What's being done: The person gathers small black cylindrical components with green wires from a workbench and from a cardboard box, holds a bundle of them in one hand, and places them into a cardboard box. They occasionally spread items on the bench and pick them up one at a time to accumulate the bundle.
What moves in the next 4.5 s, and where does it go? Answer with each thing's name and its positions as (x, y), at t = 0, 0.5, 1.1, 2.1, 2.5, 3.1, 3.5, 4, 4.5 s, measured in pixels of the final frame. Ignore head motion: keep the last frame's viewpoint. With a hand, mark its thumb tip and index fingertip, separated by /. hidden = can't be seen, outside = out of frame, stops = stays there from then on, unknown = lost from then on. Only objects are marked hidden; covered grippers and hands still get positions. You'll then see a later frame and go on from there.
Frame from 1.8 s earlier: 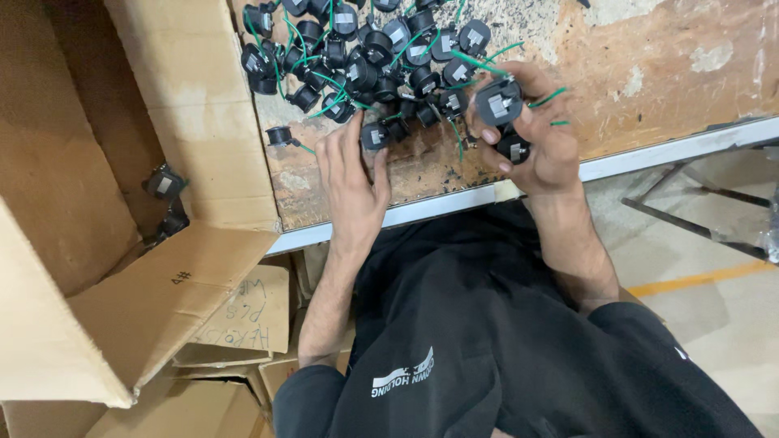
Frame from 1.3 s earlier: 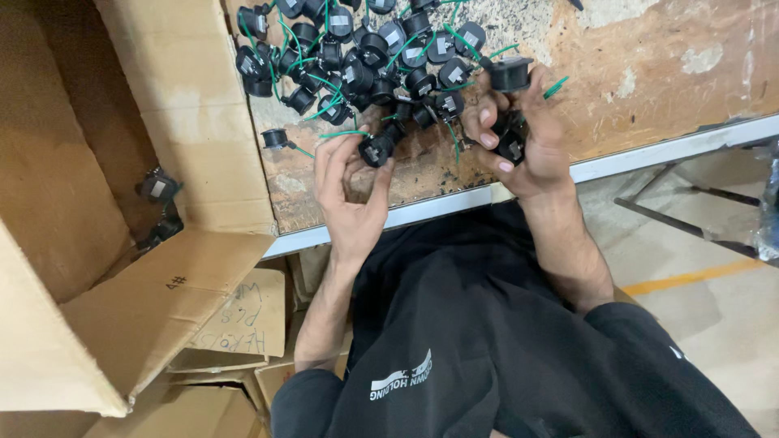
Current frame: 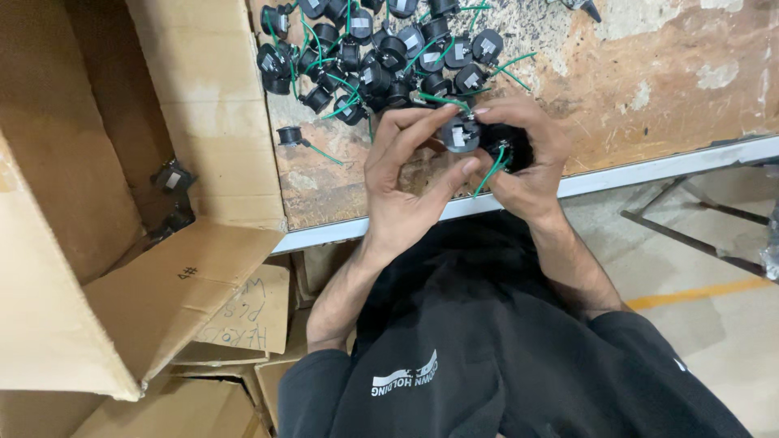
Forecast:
bundle of black components with green wires: (508, 146) (509, 130) (527, 120) (487, 169) (490, 169) (517, 130) (520, 128) (521, 143) (496, 144)
black cylindrical component with green wire: (460, 134) (511, 97) (506, 105) hidden hidden hidden hidden hidden hidden
black cylindrical component with green wire: (407, 133) (407, 133) (408, 133) (473, 148) (474, 147) (495, 107) (495, 110) hidden hidden
black cylindrical component with green wire: (437, 120) (437, 120) (437, 120) (437, 120) (437, 120) (437, 120) (433, 135) (429, 124) (436, 114)
left hand: (475, 162)/(449, 112) (408, 164)/(403, 148) (418, 144)/(398, 119) (469, 170)/(449, 121) (470, 170)/(456, 121) (412, 146)/(420, 100) (428, 158)/(416, 138) (433, 146)/(408, 123) (437, 143)/(412, 109)
right hand: (468, 154)/(489, 117) (548, 93)/(490, 107) (483, 119)/(521, 93) (506, 141)/(473, 134) (505, 144)/(472, 122) (475, 126)/(507, 101) (484, 134)/(516, 98) (561, 102)/(508, 130) (531, 104)/(494, 107)

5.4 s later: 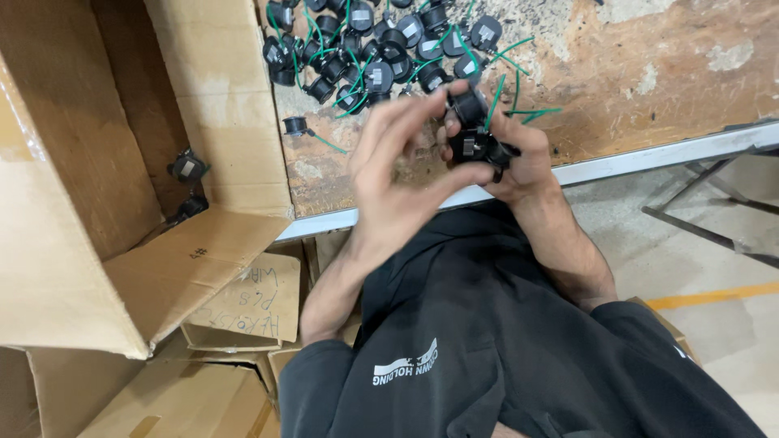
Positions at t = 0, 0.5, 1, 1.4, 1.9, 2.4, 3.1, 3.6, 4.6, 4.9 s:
bundle of black components with green wires: (478, 136) (498, 120) (495, 113) (515, 102) (570, 75) (661, 28) outside hidden hidden hidden
black cylindrical component with green wire: (469, 107) (494, 83) (493, 79) (511, 69) hidden hidden hidden hidden hidden hidden
right hand: (506, 109)/(458, 90) (537, 69)/(474, 83) (536, 64)/(471, 78) (560, 50)/(491, 64) (598, 54)/(555, 18) unknown

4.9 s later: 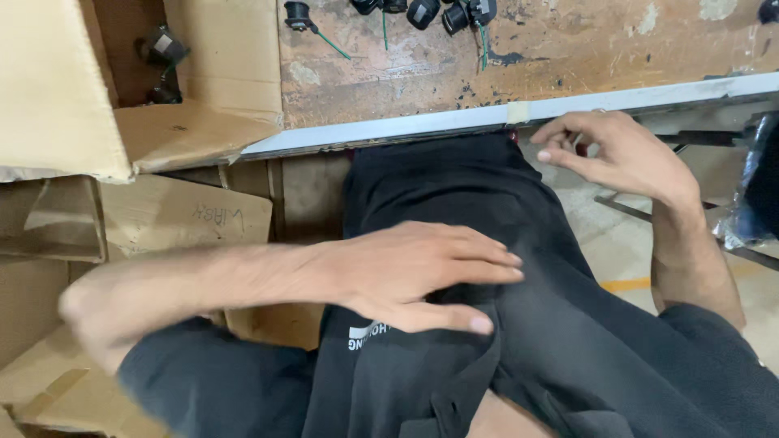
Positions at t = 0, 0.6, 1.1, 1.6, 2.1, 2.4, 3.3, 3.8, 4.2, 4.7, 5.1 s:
bundle of black components with green wires: hidden hidden (569, 3) (557, 21) (505, 65) (505, 71) (500, 72) (522, 28) (517, 11) (526, 7) (553, 7)
left hand: (471, 325)/(503, 274) (502, 267)/(533, 259) (527, 285)/(563, 302) (520, 122)/(524, 91) (499, 67)/(512, 38) (504, 75)/(514, 48) (516, 72)/(513, 45) (512, 38)/outside (505, 23)/outside (481, 31)/outside (462, 54)/(474, 26)
right hand: (543, 158)/(542, 137) (561, 3)/outside (586, 26)/outside (537, 38)/(574, 4) (499, 82)/(528, 40) (501, 87)/(527, 48) (502, 81)/(524, 41) (534, 33)/(545, 9) (520, 30)/outside (532, 25)/outside (584, 7)/(540, 7)

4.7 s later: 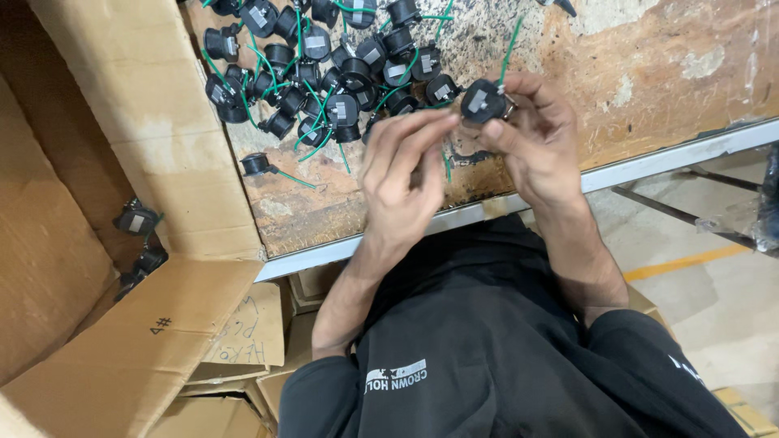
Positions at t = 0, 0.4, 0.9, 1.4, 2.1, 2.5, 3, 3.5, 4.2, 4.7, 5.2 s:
bundle of black components with green wires: (483, 103) (516, 85) (517, 129) (504, 152) (499, 128) (519, 125) (523, 148) (499, 160) (505, 145) (519, 125) (523, 135)
black cylindrical component with green wire: (437, 123) (437, 123) (446, 132) (469, 142) (497, 120) (517, 107) hidden hidden hidden hidden hidden
black cylindrical component with green wire: hidden hidden hidden (374, 134) (397, 136) (407, 137) (415, 154) (454, 159) (468, 134) (522, 103) (525, 120)
black cylindrical component with green wire: hidden hidden hidden hidden (400, 106) (400, 106) (400, 106) (400, 106) (400, 106) (417, 117) (434, 128)
left hand: (438, 146)/(448, 123) (427, 153)/(433, 129) (432, 132)/(427, 123) (462, 166)/(451, 114) (442, 159)/(426, 119) (414, 155)/(403, 123) (437, 173)/(415, 138) (450, 178)/(444, 153) (450, 151)/(449, 127) (419, 123)/(400, 92) (423, 118)/(417, 106)
right hand: (493, 124)/(498, 85) (548, 88)/(502, 84) (466, 145)/(489, 109) (477, 166)/(477, 123) (506, 146)/(492, 108) (548, 121)/(498, 118) (477, 164)/(498, 148) (457, 185)/(468, 141) (465, 166)/(490, 123) (553, 99)/(501, 119) (548, 145)/(526, 104)

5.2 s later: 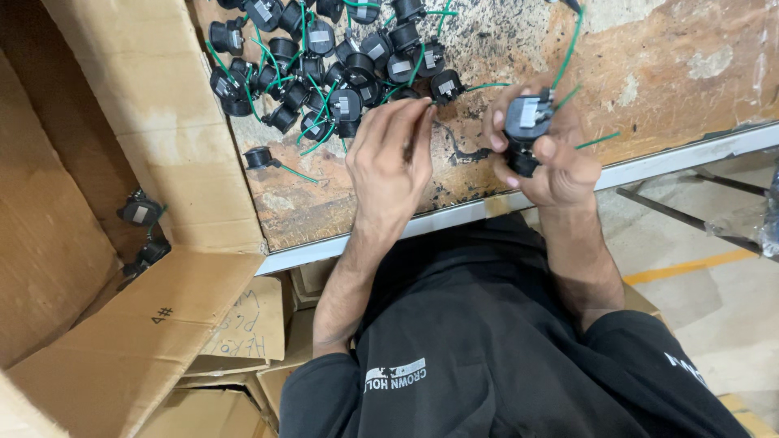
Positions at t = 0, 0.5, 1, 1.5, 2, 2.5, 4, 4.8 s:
bundle of black components with green wires: (526, 131) (527, 146) (511, 140) (549, 127) (550, 129) (529, 150) (543, 136) (520, 134)
black cylindrical component with green wire: (436, 123) (452, 134) (479, 132) (542, 87) (553, 101) hidden hidden hidden
black cylindrical component with green wire: (446, 85) (446, 85) (446, 85) (457, 107) (468, 129) (459, 128) (548, 116) (510, 93)
black cylindrical component with green wire: hidden hidden hidden hidden (428, 58) (428, 58) (453, 80) (463, 129)
left hand: (426, 113)/(420, 101) (394, 115)/(401, 106) (416, 125)/(417, 95) (432, 146)/(452, 73) (462, 152)/(456, 106) (450, 152)/(441, 114) (377, 99)/(390, 91) (377, 106)/(395, 96)
right hand: (551, 141)/(530, 100) (481, 157)/(507, 133) (480, 157)/(494, 119) (579, 94)/(522, 103) (576, 122)/(538, 95) (474, 154)/(507, 126) (558, 151)/(542, 98) (470, 167)/(505, 122)

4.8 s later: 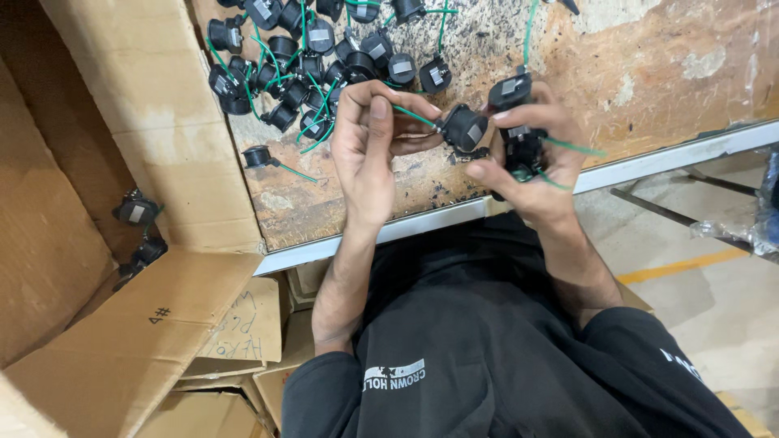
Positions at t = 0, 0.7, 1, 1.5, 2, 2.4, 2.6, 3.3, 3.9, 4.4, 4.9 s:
bundle of black components with green wires: (520, 134) (514, 133) (522, 129) (536, 132) (532, 130) (542, 136) (543, 132) (456, 154) (706, 77) outside hidden
black cylindrical component with green wire: (464, 128) (474, 135) (526, 101) hidden hidden hidden hidden hidden hidden hidden hidden
black cylindrical component with green wire: (435, 75) (435, 75) (435, 75) (435, 75) (436, 84) (453, 115) (454, 120) hidden hidden hidden hidden
left hand: (378, 105)/(395, 95) (462, 147)/(454, 133) (448, 146)/(439, 111) (428, 117)/(422, 93) (440, 103)/(435, 65) (434, 127)/(447, 89) (434, 132)/(445, 97) (478, 187)/(450, 154) (388, 211)/(385, 212) (403, 197)/(398, 194) (402, 186)/(373, 162)
right hand: (470, 166)/(504, 122) (478, 152)/(495, 122) (531, 127)/(517, 87) (573, 80)/(548, 96) (593, 79)/(542, 102) (616, 92)/(555, 109) (608, 80)/(556, 90) (467, 119)/(422, 119) (665, 90)/(698, 62) outside (429, 55)/(432, 44)

